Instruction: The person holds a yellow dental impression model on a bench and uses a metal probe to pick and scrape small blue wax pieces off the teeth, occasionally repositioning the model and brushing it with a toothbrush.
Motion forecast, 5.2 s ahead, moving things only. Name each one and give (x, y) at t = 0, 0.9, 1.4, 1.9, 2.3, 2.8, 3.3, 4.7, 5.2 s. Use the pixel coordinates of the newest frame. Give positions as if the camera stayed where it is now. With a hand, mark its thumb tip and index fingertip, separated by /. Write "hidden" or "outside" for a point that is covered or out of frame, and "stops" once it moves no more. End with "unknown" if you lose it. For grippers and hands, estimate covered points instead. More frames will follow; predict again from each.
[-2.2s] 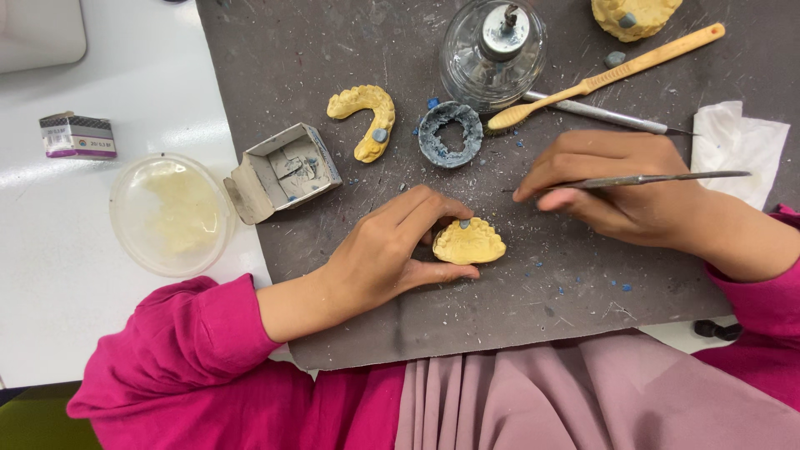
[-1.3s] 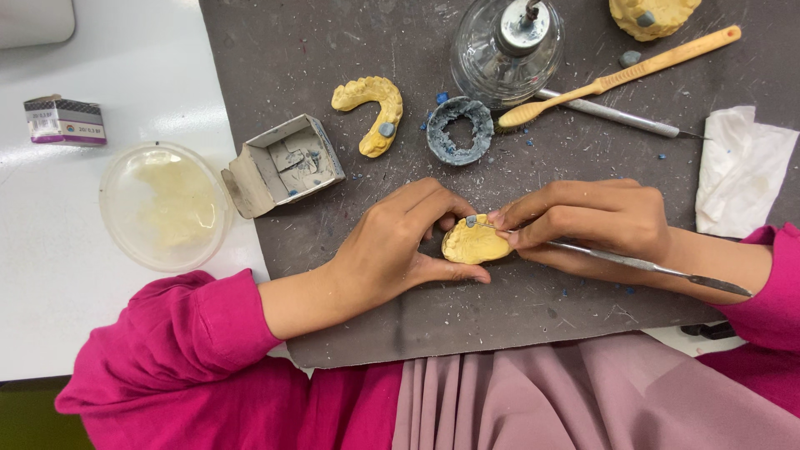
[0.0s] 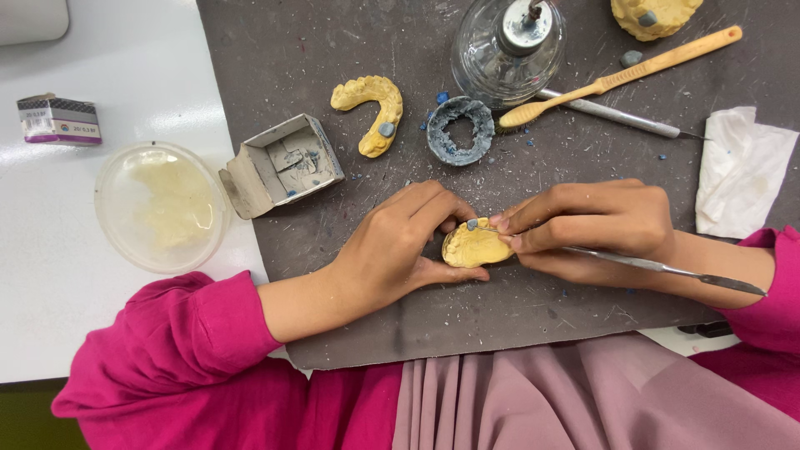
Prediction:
double-ended metal wax carver: (625, 260) (618, 279) (617, 281) (616, 274) (617, 276) (618, 281) (651, 241) (707, 221) (687, 105)
left hand: (484, 279)/(466, 220) (488, 278)/(462, 221) (487, 279)/(463, 221) (488, 277)/(462, 221) (487, 276)/(462, 220) (486, 277)/(462, 223) (472, 286)/(477, 221) (476, 281)/(474, 217) (474, 282)/(468, 238)
right hand: (511, 249)/(515, 240) (510, 251)/(516, 245) (508, 254)/(513, 247) (510, 255)/(514, 246) (509, 256)/(514, 248) (507, 254)/(517, 247) (521, 234)/(542, 231) (656, 222)/(630, 223) (683, 133)/(647, 139)

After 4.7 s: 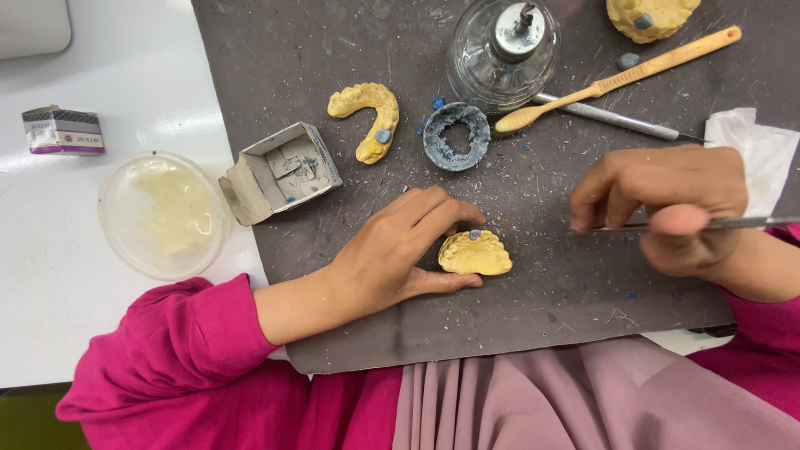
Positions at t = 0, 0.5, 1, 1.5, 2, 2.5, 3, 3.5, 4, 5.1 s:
yellow dental model with full palate: (475, 254) (482, 247) (483, 242) (488, 233) (488, 234) (479, 235) (476, 235) (477, 236) (480, 236) (486, 237)
double-ended metal wax carver: (706, 224) (686, 107) (763, 53) (740, 89) (725, 84) (656, 213) (651, 240) (645, 249) (648, 247) (654, 247)
left hand: (476, 285)/(473, 220) (473, 286)/(468, 242) (471, 268)/(477, 222) (454, 226)/(479, 182) (474, 273)/(490, 203) (472, 277)/(483, 200) (467, 278)/(487, 196) (465, 276)/(499, 191) (464, 276)/(506, 189) (474, 283)/(502, 194)
right hand: (653, 226)/(629, 226) (681, 135)/(646, 141) (795, 46)/(724, 9) (790, 80)/(717, 92) (694, 96)/(706, 82) (552, 226)/(578, 205) (532, 240)/(577, 237) (528, 244)/(567, 245) (532, 243)/(571, 243) (532, 239)/(578, 242)

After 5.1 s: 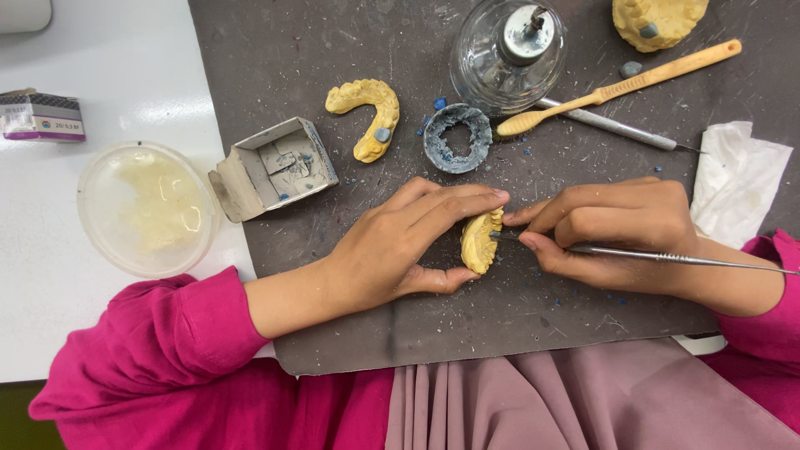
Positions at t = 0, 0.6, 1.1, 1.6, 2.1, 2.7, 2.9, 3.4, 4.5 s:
double-ended metal wax carver: (648, 255) (648, 261) (648, 255) (644, 227) (645, 188) (643, 209) (644, 214) (639, 237) (632, 245)
left hand: (467, 285)/(500, 198) (468, 285)/(499, 199) (469, 284)/(496, 197) (474, 281)/(473, 203) (474, 285)/(460, 209) (460, 271)/(456, 222) stops
right hand: (527, 243)/(572, 248) (526, 244)/(566, 251) (525, 247)/(565, 251) (540, 243)/(537, 221) (526, 233)/(549, 209) (525, 240)/(548, 222) (522, 238)/(545, 220) (513, 241)/(541, 230) (505, 243)/(530, 228)

